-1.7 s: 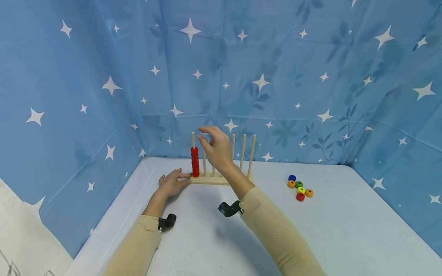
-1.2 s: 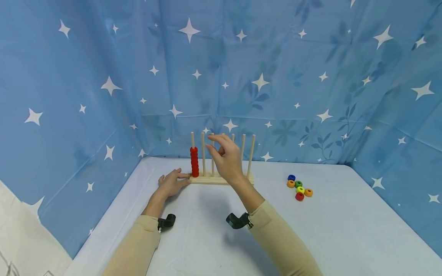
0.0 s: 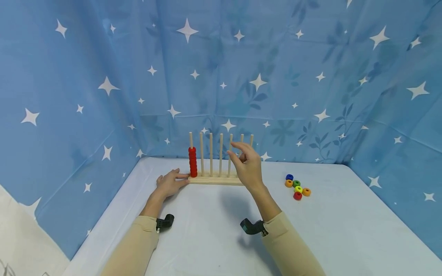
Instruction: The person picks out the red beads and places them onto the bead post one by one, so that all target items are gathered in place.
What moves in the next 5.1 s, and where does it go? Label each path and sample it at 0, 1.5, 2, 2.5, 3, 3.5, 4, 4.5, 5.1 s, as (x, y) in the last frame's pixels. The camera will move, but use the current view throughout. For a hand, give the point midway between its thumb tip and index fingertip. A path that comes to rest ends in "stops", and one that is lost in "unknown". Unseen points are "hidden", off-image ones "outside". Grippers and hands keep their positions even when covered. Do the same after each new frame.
right hand: (232, 148) (272, 146) (278, 150) (284, 154) (286, 162) (287, 172) (291, 181) (298, 189) (299, 196)

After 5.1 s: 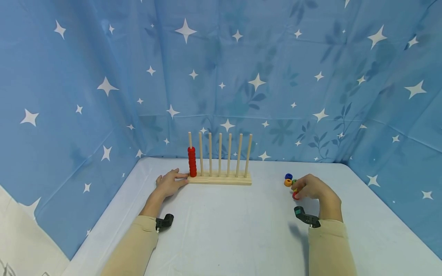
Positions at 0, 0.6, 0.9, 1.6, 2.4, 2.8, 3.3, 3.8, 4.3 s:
red bead: (296, 195) (295, 196) (295, 197) (291, 190) (277, 176) (271, 167) (261, 160) (252, 159) (240, 158)
right hand: (298, 195) (300, 199) (299, 200) (294, 192) (279, 178) (274, 169) (262, 161) (253, 160) (242, 159)

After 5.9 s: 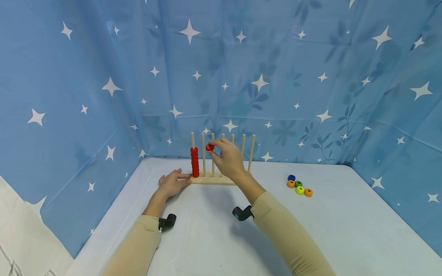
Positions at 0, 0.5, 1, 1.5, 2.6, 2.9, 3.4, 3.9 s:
red bead: (210, 147) (204, 144) (199, 140) (194, 133) (193, 132) (193, 133) (193, 135) (192, 137)
right hand: (212, 148) (204, 144) (200, 139) (194, 132) (193, 131) (193, 132) stops

